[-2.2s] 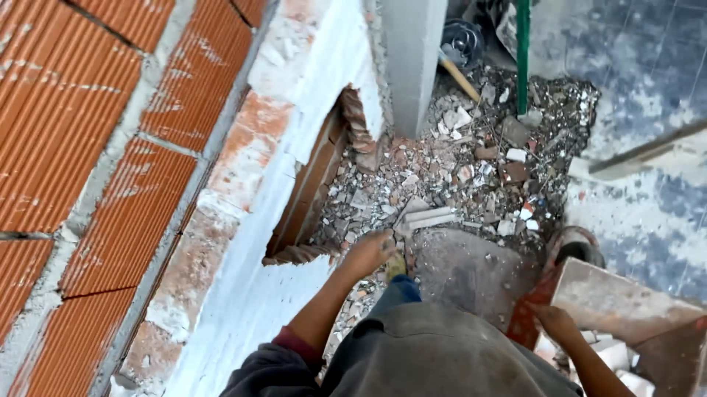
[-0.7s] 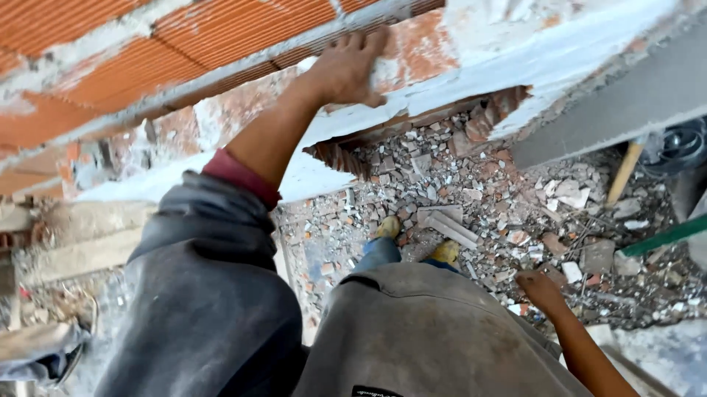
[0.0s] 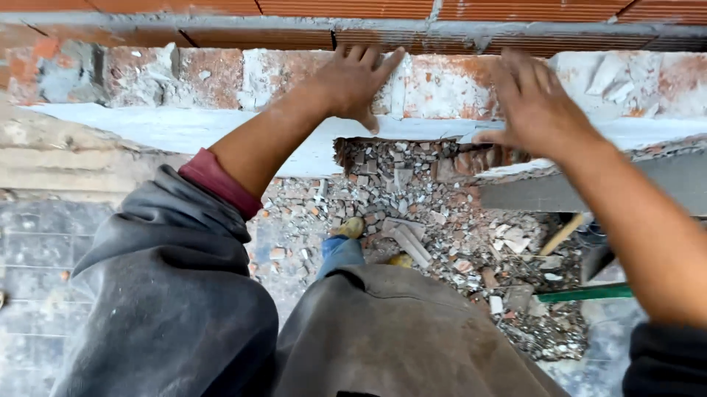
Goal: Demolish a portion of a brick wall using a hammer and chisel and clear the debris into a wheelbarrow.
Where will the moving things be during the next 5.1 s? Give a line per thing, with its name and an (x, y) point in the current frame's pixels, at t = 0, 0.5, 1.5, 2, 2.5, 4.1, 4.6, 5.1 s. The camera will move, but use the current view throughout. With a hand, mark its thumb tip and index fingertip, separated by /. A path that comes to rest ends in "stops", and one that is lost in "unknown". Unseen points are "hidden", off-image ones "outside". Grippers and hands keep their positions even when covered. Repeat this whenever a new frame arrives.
left hand: (379, 132)/(406, 43) (380, 133)/(405, 51) (385, 132)/(411, 54) (385, 137)/(412, 60) (269, 94)/(280, 31) (261, 120)/(233, 41) (250, 162)/(221, 140) (203, 347)/(229, 349)
right hand: (478, 141)/(495, 57) (483, 134)/(473, 51) (503, 131)/(486, 52) (501, 138)/(484, 59) unknown

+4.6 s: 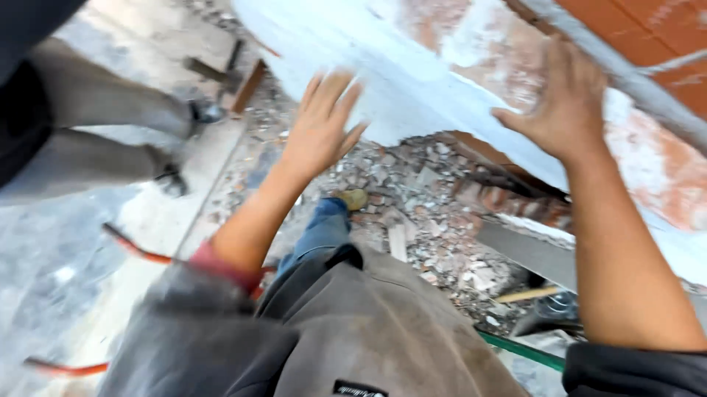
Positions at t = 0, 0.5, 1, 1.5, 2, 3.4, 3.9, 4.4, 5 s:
wooden-handled club hammer: (210, 73) (210, 73) (210, 73) (210, 73) (210, 73) (210, 73) (213, 72) (224, 84) (262, 114)
left hand: (366, 121)/(357, 84) (233, 291)/(254, 302) (260, 265)/(260, 257) (292, 218)/(286, 212) (274, 251)/(262, 249) (227, 174)/(225, 177) (195, 64)/(175, 53) (210, 77)/(206, 68) (267, 190)/(259, 188)
right hand: (498, 115)/(556, 38) (487, 117)/(525, 68) (479, 113)/(538, 50) unknown

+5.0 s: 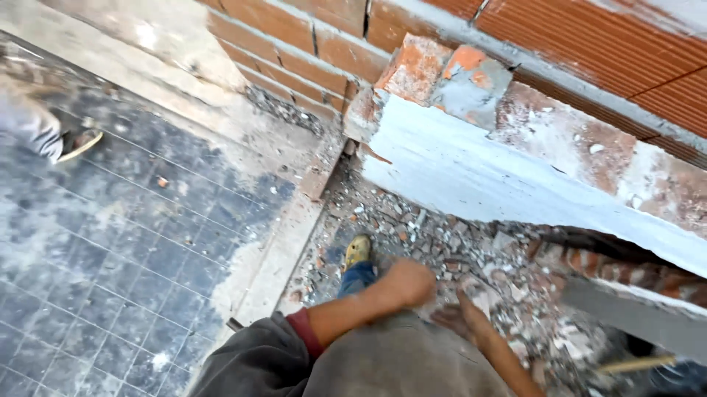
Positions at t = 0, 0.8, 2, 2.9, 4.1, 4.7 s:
wooden-handled club hammer: (368, 207) (491, 279) (498, 224) (482, 226) (451, 221) (417, 223)
left hand: (424, 294)/(413, 291) (487, 83)/(478, 67) (487, 63)/(476, 81) (478, 63)/(471, 72) (476, 72)/(476, 81) (477, 74)/(472, 79)
right hand: (463, 284)/(444, 304) (474, 286)/(481, 277) (446, 187)/(457, 203) (452, 184)/(452, 176) (417, 179)/(419, 177) (390, 194)/(392, 195)

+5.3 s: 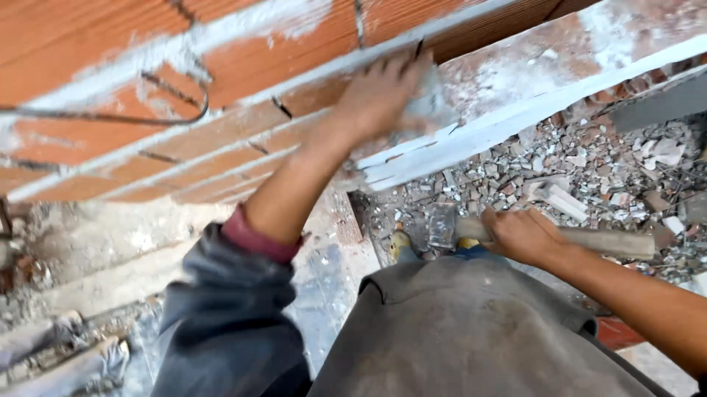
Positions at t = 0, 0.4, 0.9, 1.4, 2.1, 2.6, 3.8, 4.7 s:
wooden-handled club hammer: (525, 235) (545, 247) (660, 38) (679, 38) (655, 53) stops
brick chunk with gray mortar cap: (411, 112) (415, 111) (393, 119) (408, 121) (374, 118) (357, 127) outside hidden
left hand: (427, 134)/(431, 48) (417, 151)/(430, 70) (395, 168)/(368, 88) (386, 178)/(335, 128) (392, 161)/(345, 99) (363, 188)/(317, 110) outside (402, 292)/(389, 289)
right hand: (490, 242)/(494, 219) (512, 246)/(524, 232) (645, 77)/(644, 23) (632, 54)/(630, 16) (436, 136)/(389, 72) (442, 155)/(370, 97) outside (615, 349)/(614, 351)

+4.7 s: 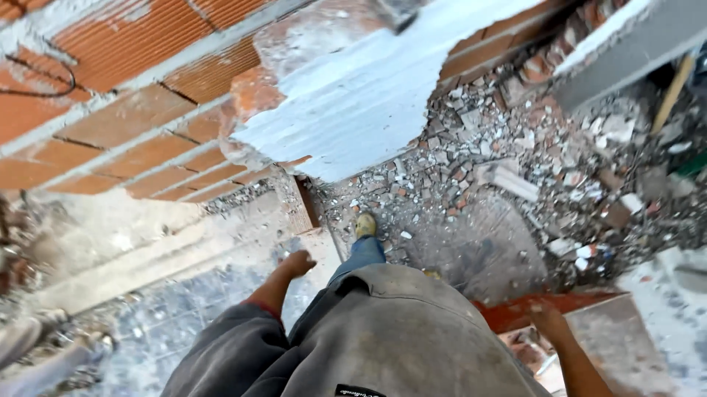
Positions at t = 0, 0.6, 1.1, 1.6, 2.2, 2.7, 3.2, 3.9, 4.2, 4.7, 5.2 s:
wooden-handled club hammer: (400, 11) (400, 11) (450, 8) (373, 66) (408, 96) (484, 223) outside outside outside (546, 208) (506, 40)
brick with white plaster edge: (317, 35) (317, 35) (317, 35) (317, 35) (317, 35) (311, 31) (369, 107) outside outside hidden hidden
left hand: (317, 261)/(309, 259) (301, 55)/(297, 37) (301, 17)/(306, 37) (298, 11)/(315, 14) (298, 16)/(312, 13) (321, 24)/(308, 27) (357, 127)/(350, 86) (560, 353)/(564, 338) (474, 226)/(468, 219) outside outside
right hand: (526, 309)/(530, 313) (473, 1)/outside (459, 18)/outside (363, 94)/(377, 69) (384, 115)/(407, 90) (468, 230)/(491, 241) (431, 394)/outside outside outside (532, 206)/(539, 197) (483, 47)/(493, 44)

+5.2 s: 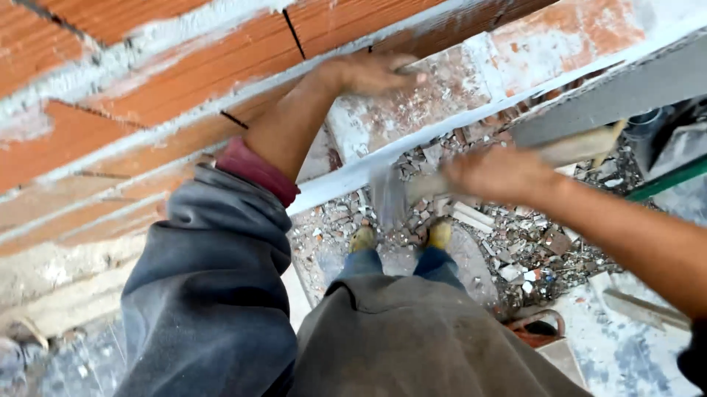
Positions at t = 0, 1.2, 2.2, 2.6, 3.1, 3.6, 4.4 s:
wooden-handled club hammer: (475, 174) (499, 145) (436, 216) (440, 189) (460, 213) (467, 222) (492, 218)
left hand: (419, 78)/(414, 59) (431, 69)/(423, 66) (394, 81)/(401, 72) (396, 84)/(405, 75) (395, 81)/(404, 67) (398, 78)/(391, 73) (404, 92)/(390, 72)
right hand: (452, 176)/(463, 177) (503, 143)/(469, 167) (423, 209)/(423, 201) (432, 205)/(433, 201) (448, 198)/(445, 185) (460, 210)/(462, 206) (470, 217)/(485, 209)

